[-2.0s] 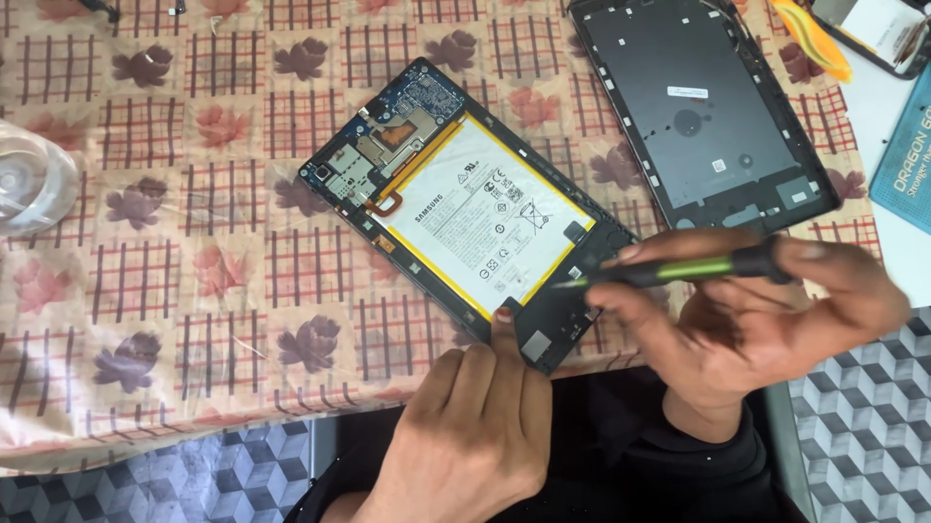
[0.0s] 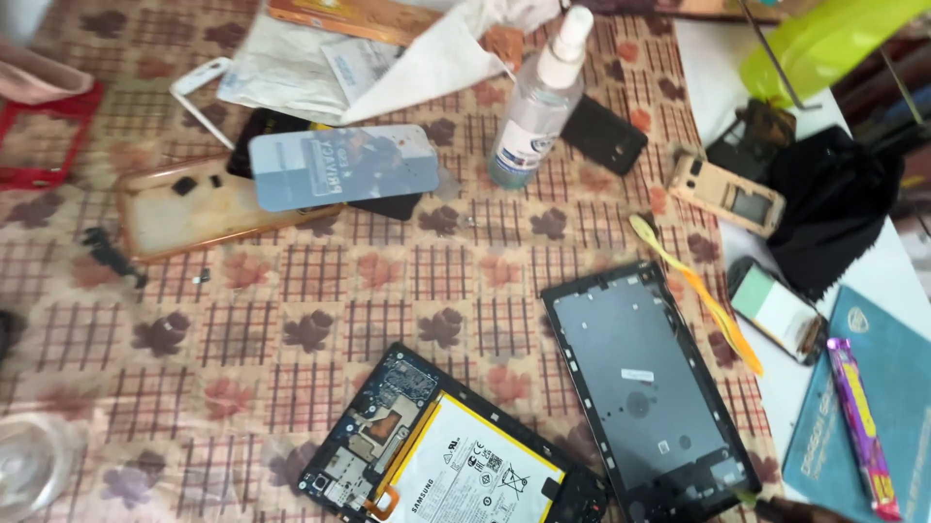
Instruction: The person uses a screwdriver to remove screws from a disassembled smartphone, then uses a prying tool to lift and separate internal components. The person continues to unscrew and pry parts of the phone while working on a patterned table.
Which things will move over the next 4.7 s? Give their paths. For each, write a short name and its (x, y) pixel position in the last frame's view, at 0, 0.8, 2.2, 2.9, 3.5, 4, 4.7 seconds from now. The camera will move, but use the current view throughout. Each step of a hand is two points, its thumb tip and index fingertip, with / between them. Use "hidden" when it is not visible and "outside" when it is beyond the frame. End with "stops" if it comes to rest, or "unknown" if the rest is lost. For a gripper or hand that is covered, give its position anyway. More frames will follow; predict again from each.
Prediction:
black and green screwdriver: (793, 511) (846, 411) (711, 300) (736, 294) (663, 450) (647, 439) (637, 440)
opened Samsung tablet with exposed battery: (451, 462) (473, 414) (473, 387) (475, 391) (481, 396) stops
left hand: (542, 496)/(525, 493) (556, 501)/(528, 493) outside/(530, 500) outside/(530, 505) outside/(539, 497) stops
right hand: (816, 432)/(897, 431) (787, 396)/(925, 423) (695, 310)/(783, 312) (709, 303)/(825, 289) (646, 465)/(736, 393) (627, 460)/(718, 401) (618, 464)/(709, 410)

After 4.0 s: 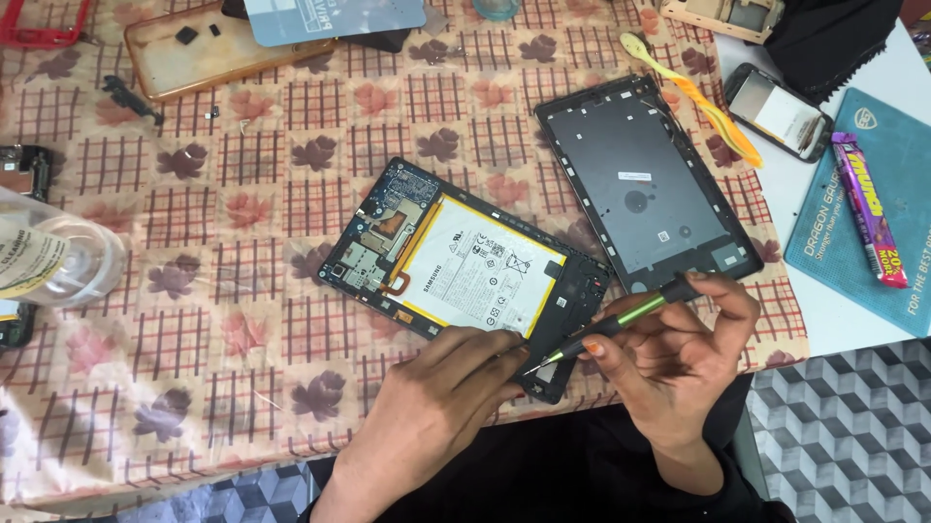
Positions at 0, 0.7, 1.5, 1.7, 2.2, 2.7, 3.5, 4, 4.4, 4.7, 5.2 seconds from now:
black and green screwdriver: (623, 318) (613, 321) (587, 350) (548, 373) (576, 402) (559, 439) (574, 396) (537, 453) (566, 450) (826, 354) (717, 242)
left hand: (513, 397)/(517, 362) (517, 400)/(518, 366) (516, 401)/(520, 368) (510, 401)/(517, 373) (512, 398)/(517, 371) (510, 399)/(515, 370) (512, 397)/(510, 372) (501, 407)/(509, 377) (495, 404)/(510, 378) (507, 402)/(519, 379) (506, 403)/(520, 383)
right hand: (603, 341)/(690, 277) (594, 346)/(682, 286) (559, 370)/(637, 322) (549, 399)/(579, 370) (539, 418)/(589, 391) (547, 437)/(561, 418) (576, 405)/(590, 366) (520, 467)/(543, 434) (584, 473)/(571, 407) (761, 330)/outside (697, 252)/(790, 267)

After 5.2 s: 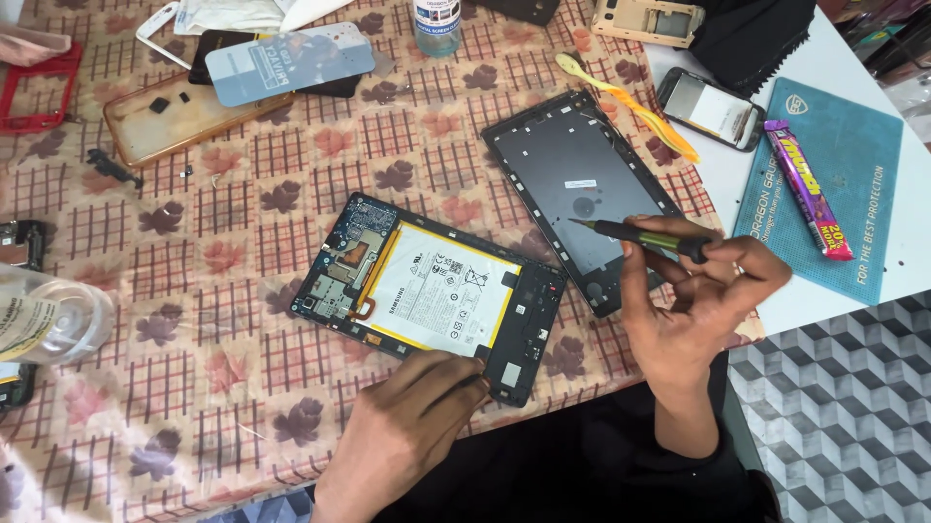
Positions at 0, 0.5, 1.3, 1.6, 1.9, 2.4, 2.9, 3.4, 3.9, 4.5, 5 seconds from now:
black and green screwdriver: (644, 237) (629, 235) (601, 339) (594, 342) (593, 343) (596, 349) (555, 393) (535, 385) (567, 408) (541, 420) (560, 401)
left hand: (469, 409)/(479, 388) (471, 408)/(477, 387) (486, 406)/(496, 377) (487, 401)/(495, 375) (489, 401)/(498, 374) (487, 405)/(498, 373) (485, 402)/(497, 374) stops
right hand: (631, 248)/(707, 253) (618, 245)/(688, 246) (600, 351)/(677, 306) (591, 351)/(667, 308) (589, 355)/(663, 313) (592, 362)/(667, 320) (543, 417)/(571, 390) (531, 419)/(552, 389) (542, 432)/(582, 396) (509, 437)/(549, 416) (529, 423)/(568, 386)

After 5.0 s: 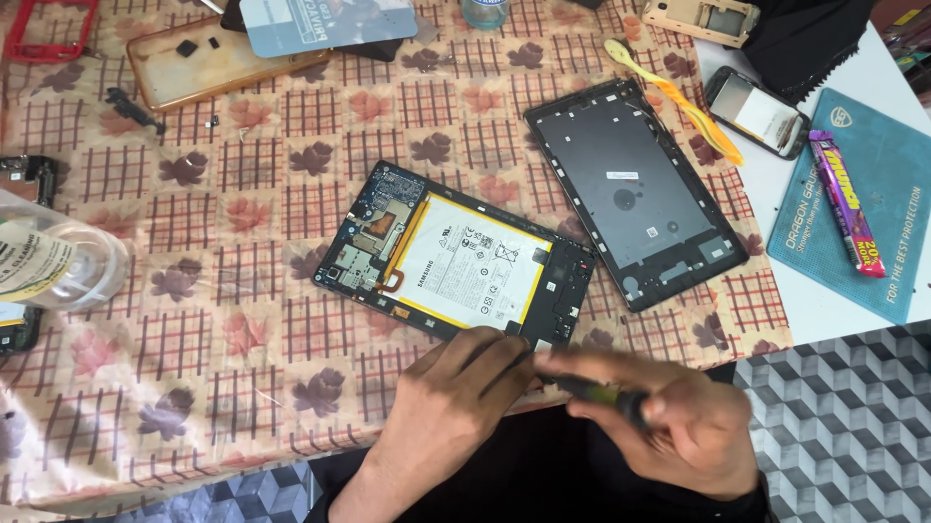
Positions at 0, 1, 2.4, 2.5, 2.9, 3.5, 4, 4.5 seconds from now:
black and green screwdriver: (596, 394) (678, 227) (660, 287) (660, 286) (663, 284) (666, 281) (643, 297) (644, 294)
left hand: (511, 387)/(523, 366) (519, 389)/(528, 365) (532, 391)/(528, 368) (532, 392)/(528, 368) (530, 391)/(528, 366) (529, 391)/(527, 366) (551, 403)/(539, 338) (548, 400)/(532, 339)
right hand: (560, 413)/(607, 379) (669, 235)/(750, 244) (641, 293)/(729, 270) (640, 293)/(727, 271) (643, 290)/(740, 261) (650, 288)/(735, 261) (638, 311)/(719, 272) (642, 308)/(721, 270)

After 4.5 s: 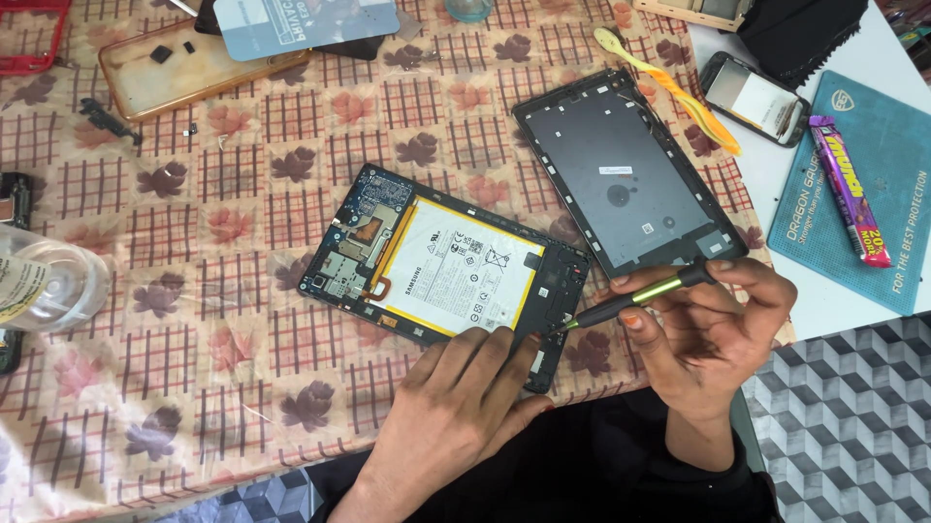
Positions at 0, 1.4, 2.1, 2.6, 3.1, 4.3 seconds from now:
black and green screwdriver: (637, 298) (636, 338) (638, 335) (639, 334) (639, 336) (658, 298)
left hand: (541, 407)/(524, 345) (524, 389)/(513, 372) (526, 387)/(512, 369) (525, 386)/(512, 369) (523, 387)/(512, 370) (532, 401)/(522, 369)
right hand: (635, 312)/(716, 273) (647, 342)/(718, 300) (648, 338)/(722, 298) (649, 340)/(720, 298) (649, 343)/(721, 305) (654, 311)/(731, 289)

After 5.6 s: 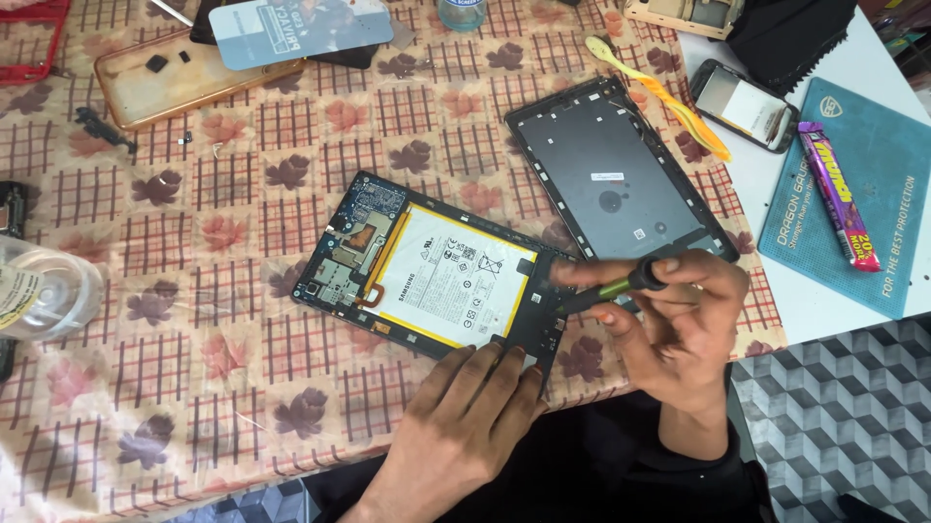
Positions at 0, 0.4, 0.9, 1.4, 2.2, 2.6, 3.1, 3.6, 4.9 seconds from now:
black and green screwdriver: (608, 291) (613, 316) (632, 306) (643, 328) (690, 354) (684, 353) (679, 278) (655, 284) (636, 280)
opened Samsung tablet with exposed battery: (438, 280) (437, 281) (438, 283) (440, 282) (441, 288) (436, 291) (439, 289) (436, 295) (435, 319)
left hand: (525, 405)/(528, 373) (542, 413)/(522, 378) (539, 413)/(521, 379) (547, 430)/(525, 381) (400, 197)/(403, 197) (454, 187)/(444, 182) (506, 232)/(493, 224) (520, 274)/(514, 247) (550, 286)/(536, 276)
right hand: (594, 317)/(663, 266) (586, 340)/(656, 295) (582, 328)/(663, 290) (586, 326)/(689, 318) (664, 346)/(750, 342) (641, 342)/(703, 319) (656, 279)/(742, 276) (629, 290)/(719, 276) (615, 289)/(707, 263)

